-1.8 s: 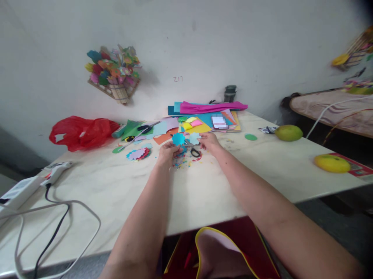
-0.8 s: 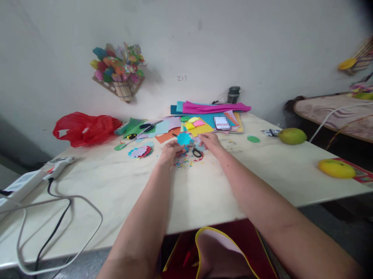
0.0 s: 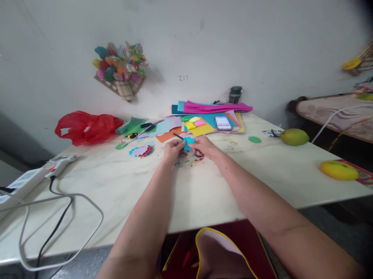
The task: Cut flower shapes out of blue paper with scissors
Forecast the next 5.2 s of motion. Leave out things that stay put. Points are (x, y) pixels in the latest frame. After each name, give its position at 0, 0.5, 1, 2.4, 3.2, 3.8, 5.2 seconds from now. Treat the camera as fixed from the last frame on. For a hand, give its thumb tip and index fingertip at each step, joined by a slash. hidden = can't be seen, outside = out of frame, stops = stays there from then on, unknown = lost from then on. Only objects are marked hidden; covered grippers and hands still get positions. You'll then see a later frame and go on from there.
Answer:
bright blue paper flower: (189, 142) (187, 144) (179, 140) (175, 138) (179, 139) (178, 138) (183, 136)
pale blue paper flower template: hidden hidden (197, 139) (203, 147) (195, 141) (200, 139) hidden
black-handled scissors: (197, 153) (197, 153) (197, 153) (197, 153) (197, 153) (194, 142) (186, 146)
left hand: (189, 141)/(184, 146) (188, 141)/(185, 145) (180, 138)/(176, 141) (175, 138)/(174, 139) (179, 137)/(177, 140) (178, 136)/(175, 140) (182, 135)/(180, 137)
right hand: (186, 146)/(192, 147) (187, 146)/(192, 148) (197, 142)/(197, 141) (206, 144)/(203, 141) (202, 143)/(199, 142) (205, 137)/(199, 134) (183, 150)/(185, 145)

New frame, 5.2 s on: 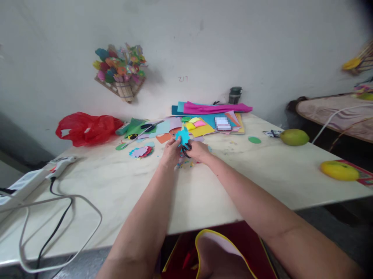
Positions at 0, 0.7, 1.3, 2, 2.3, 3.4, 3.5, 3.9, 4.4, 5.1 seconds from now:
bright blue paper flower: (182, 137) (185, 143) (183, 144) (177, 141) stops
black-handled scissors: (186, 147) (197, 136) (193, 137) (192, 144) stops
left hand: (182, 136)/(180, 138) (186, 142)/(184, 143) (188, 143)/(185, 144) (181, 138)/(179, 140) stops
right hand: (183, 151)/(184, 145) (189, 136)/(190, 135) (188, 144)/(189, 136) (185, 144)/(190, 149) (184, 145)/(188, 150) (183, 147)/(189, 151) stops

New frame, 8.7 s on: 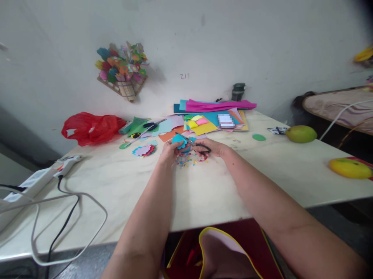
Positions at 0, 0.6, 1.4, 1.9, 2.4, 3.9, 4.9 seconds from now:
bright blue paper flower: (180, 141) (179, 141) (181, 142) (181, 143) (186, 144) (184, 142) (186, 145)
black-handled scissors: (194, 145) (194, 145) (194, 144) (193, 144) (194, 145) (196, 141) (195, 137)
right hand: (189, 150)/(196, 151) (189, 150)/(196, 151) (189, 149)/(195, 150) (189, 150)/(195, 151) (190, 149)/(193, 149) (192, 146)/(196, 147) (191, 145)/(192, 138)

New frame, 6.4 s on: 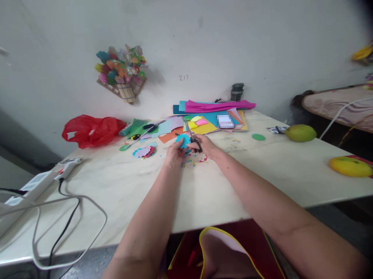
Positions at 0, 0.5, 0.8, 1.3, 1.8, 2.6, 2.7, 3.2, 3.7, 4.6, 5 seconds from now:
black-handled scissors: (193, 139) (197, 134) (193, 139) (194, 142) (194, 143) (193, 143) (193, 143) (193, 144) (193, 144) (198, 133) (198, 134)
left hand: (185, 137)/(182, 138) (187, 141)/(183, 143) (185, 139)/(182, 141) (185, 140)/(180, 142) (185, 140)/(180, 141) (186, 137)/(181, 141) (185, 137)/(181, 142) (184, 138)/(180, 142) (185, 137)/(179, 143) (188, 140)/(183, 145) (192, 143)/(185, 147)
right hand: (186, 146)/(190, 141) (190, 141)/(194, 135) (189, 143)/(191, 143) (187, 145)/(192, 148) (187, 146)/(192, 148) (187, 147)/(192, 149) (187, 146)/(192, 149) (186, 146)/(190, 148) (185, 147)/(190, 147) (191, 140)/(194, 135) (193, 140)/(194, 135)

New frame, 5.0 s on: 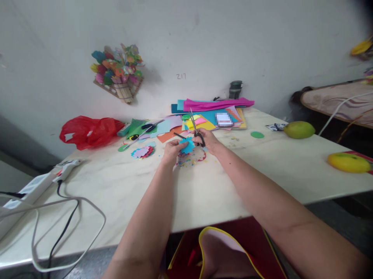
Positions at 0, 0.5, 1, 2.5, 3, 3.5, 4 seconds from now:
bright blue paper flower: (186, 145) (187, 146) (183, 144) (179, 136) (173, 135) stops
black-handled scissors: (196, 133) (196, 132) (193, 135) (194, 135) (189, 142) stops
left hand: (190, 143)/(183, 147) (190, 143)/(184, 147) (188, 142)/(184, 143) (185, 139)/(182, 139) (179, 137)/(177, 137) stops
right hand: (191, 139)/(192, 134) (192, 139)/(193, 134) (190, 144)/(190, 136) (187, 141)/(190, 136) (183, 144)/(189, 147) stops

